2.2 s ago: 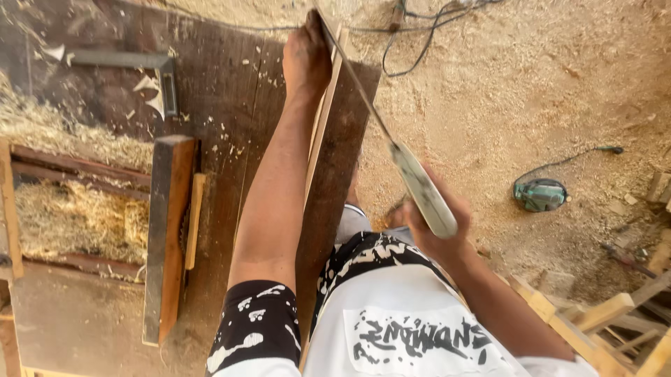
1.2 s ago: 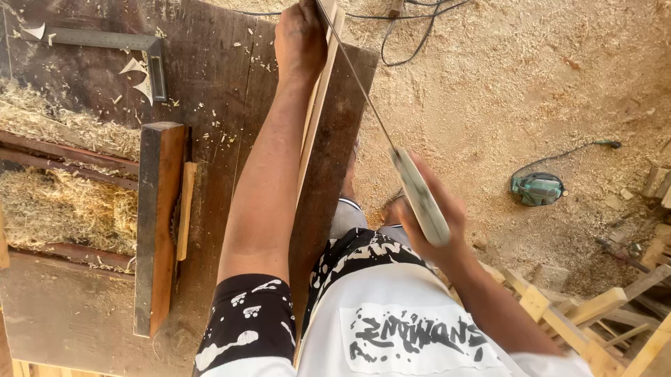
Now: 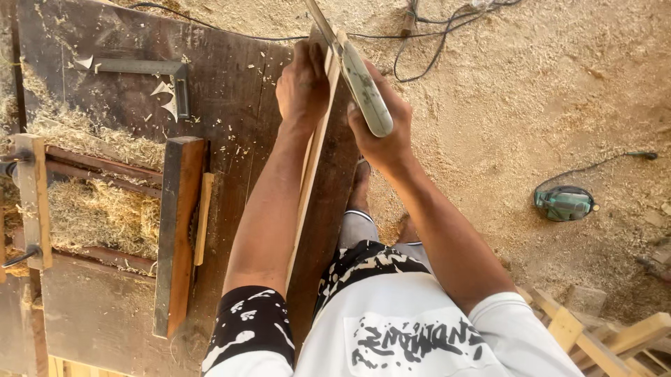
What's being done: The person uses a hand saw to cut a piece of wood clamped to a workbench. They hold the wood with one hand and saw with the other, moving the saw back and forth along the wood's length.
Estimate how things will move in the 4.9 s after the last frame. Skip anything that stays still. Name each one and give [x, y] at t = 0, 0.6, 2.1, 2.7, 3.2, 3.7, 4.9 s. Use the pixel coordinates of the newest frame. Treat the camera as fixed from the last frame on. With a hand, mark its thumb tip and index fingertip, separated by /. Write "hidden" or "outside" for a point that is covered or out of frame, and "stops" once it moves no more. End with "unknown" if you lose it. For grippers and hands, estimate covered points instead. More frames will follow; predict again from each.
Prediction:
hand saw with pale green handle: [344, 50] [376, 137] [350, 57] [379, 144] [392, 177] [398, 182] [338, 63]
left hand: [312, 49]/[310, 59] [311, 37]/[314, 50] [316, 39]/[318, 58] [313, 49]/[314, 60] [307, 47]/[307, 60] [310, 30]/[308, 45] [313, 34]/[305, 45]
right hand: [353, 106]/[362, 60] [382, 180]/[391, 147] [372, 117]/[373, 121] [376, 190]/[394, 157] [400, 221]/[412, 189] [388, 200]/[399, 175] [358, 134]/[371, 104]

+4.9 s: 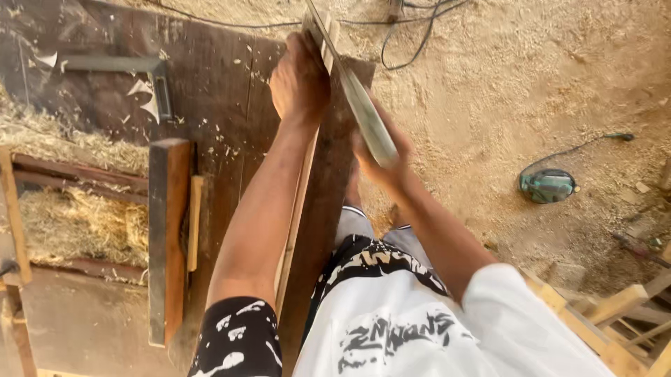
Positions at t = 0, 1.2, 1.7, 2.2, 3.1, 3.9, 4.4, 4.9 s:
hand saw with pale green handle: [344, 73] [390, 161] [355, 99] [332, 70] [409, 196] [340, 75] [350, 83] [355, 98]
left hand: [315, 43]/[307, 54] [319, 87]/[298, 50] [330, 92]/[304, 59] [329, 103]/[311, 79] [332, 108]/[313, 88] [331, 104]/[315, 81] [334, 97]/[317, 76] [329, 100]/[311, 78]
right hand: [366, 145]/[379, 114] [403, 210]/[414, 177] [377, 163]/[384, 127] [355, 132]/[361, 90] [419, 243]/[428, 206] [364, 143]/[370, 102] [361, 147]/[366, 103] [367, 165]/[377, 119]

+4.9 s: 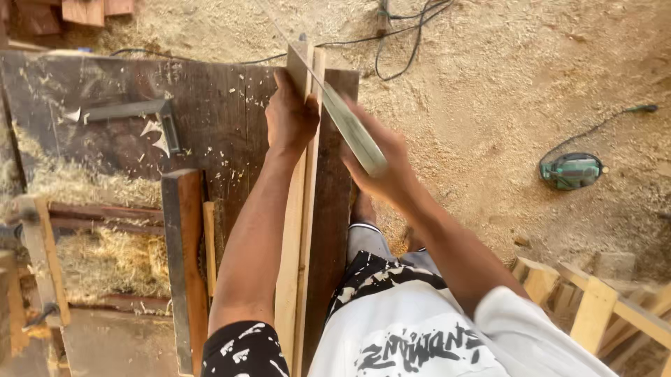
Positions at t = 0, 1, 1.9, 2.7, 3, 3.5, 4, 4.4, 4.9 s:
hand saw with pale green handle: [324, 89] [316, 81] [402, 190] [323, 92] [409, 202] [390, 187] [365, 151] [305, 55] [299, 59]
right hand: [347, 153]/[348, 106] [348, 147]/[352, 107] [412, 225]/[416, 193] [348, 138]/[348, 100] [418, 244]/[423, 207] [402, 238]/[408, 190] [381, 195]/[383, 150] [333, 115]/[330, 70] [335, 128]/[334, 87]

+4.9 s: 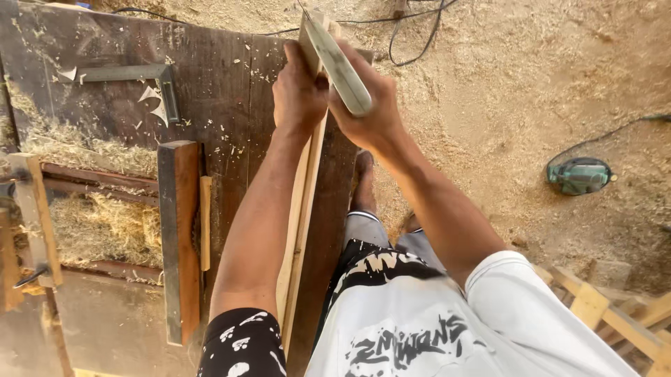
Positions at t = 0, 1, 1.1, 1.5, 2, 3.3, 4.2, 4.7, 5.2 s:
hand saw with pale green handle: [311, 26] [380, 126] [413, 190] [319, 33] [315, 9] [403, 175] [330, 20] [323, 30] [323, 14]
left hand: [322, 74]/[300, 53] [311, 64]/[297, 41] [311, 68]/[294, 43] [318, 68]/[306, 53] [324, 57]/[308, 44] [318, 73]/[297, 48] [314, 57]/[309, 53] [320, 61]/[304, 42] [310, 51]/[303, 53]
right hand: [344, 106]/[347, 61] [383, 187]/[400, 142] [419, 236]/[434, 196] [324, 111]/[334, 58] [317, 90]/[333, 33] [411, 207]/[414, 177] [323, 109]/[337, 46] [329, 110]/[346, 52] [330, 101]/[346, 46]

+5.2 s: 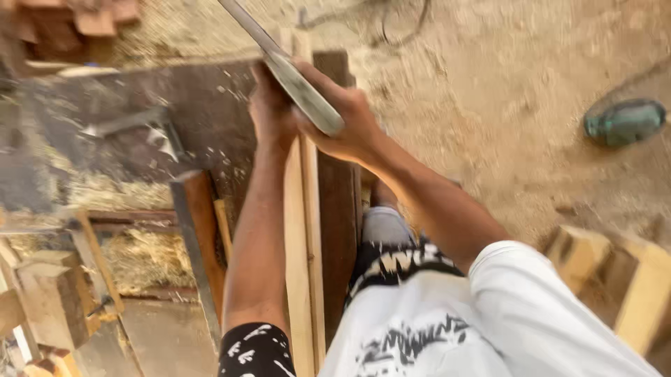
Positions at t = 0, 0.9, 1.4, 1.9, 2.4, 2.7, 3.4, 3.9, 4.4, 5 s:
hand saw with pale green handle: [273, 54] [269, 62] [335, 124] [390, 174] [303, 99] [373, 160] [298, 84] [362, 142] [407, 170] [399, 177]
left hand: [283, 82]/[279, 84] [312, 96]/[283, 79] [297, 94]/[277, 80] [293, 95]/[272, 65] [286, 83]/[279, 79] [295, 98]/[272, 80] [296, 86]/[273, 72] [300, 90]/[277, 75] [300, 87]/[276, 70] [296, 97]/[272, 70]
right hand: [300, 129]/[301, 78] [296, 124]/[295, 75] [356, 188]/[354, 141] [402, 214]/[403, 175] [322, 166]/[322, 106] [394, 215]/[396, 174] [320, 142]/[317, 98] [379, 190]/[379, 149] [387, 191]/[385, 158] [419, 227]/[419, 188]

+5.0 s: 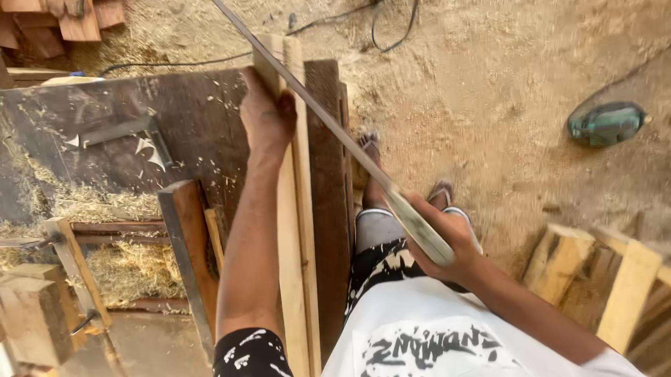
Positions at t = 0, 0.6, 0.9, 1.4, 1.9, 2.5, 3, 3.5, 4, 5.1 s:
hand saw with pale green handle: [386, 186] [399, 201] [278, 81] [266, 59] [332, 132] [325, 122] [389, 178] [409, 219] [343, 147] [288, 60]
left hand: [282, 101]/[257, 74] [286, 92]/[265, 77] [292, 93]/[270, 80] [285, 87]/[271, 74] [292, 94]/[268, 79] [292, 91]/[266, 74] [288, 97]/[269, 86] [289, 92]/[267, 76] [280, 94]/[277, 83] [285, 94]/[276, 80]
right hand: [406, 236]/[406, 198] [418, 247]/[418, 211] [315, 141]/[310, 95] [306, 138]/[300, 89] [353, 182]/[350, 137] [352, 170]/[349, 132] [389, 209]/[395, 169] [415, 269]/[422, 220] [356, 216]/[356, 154] [310, 144]/[309, 88]

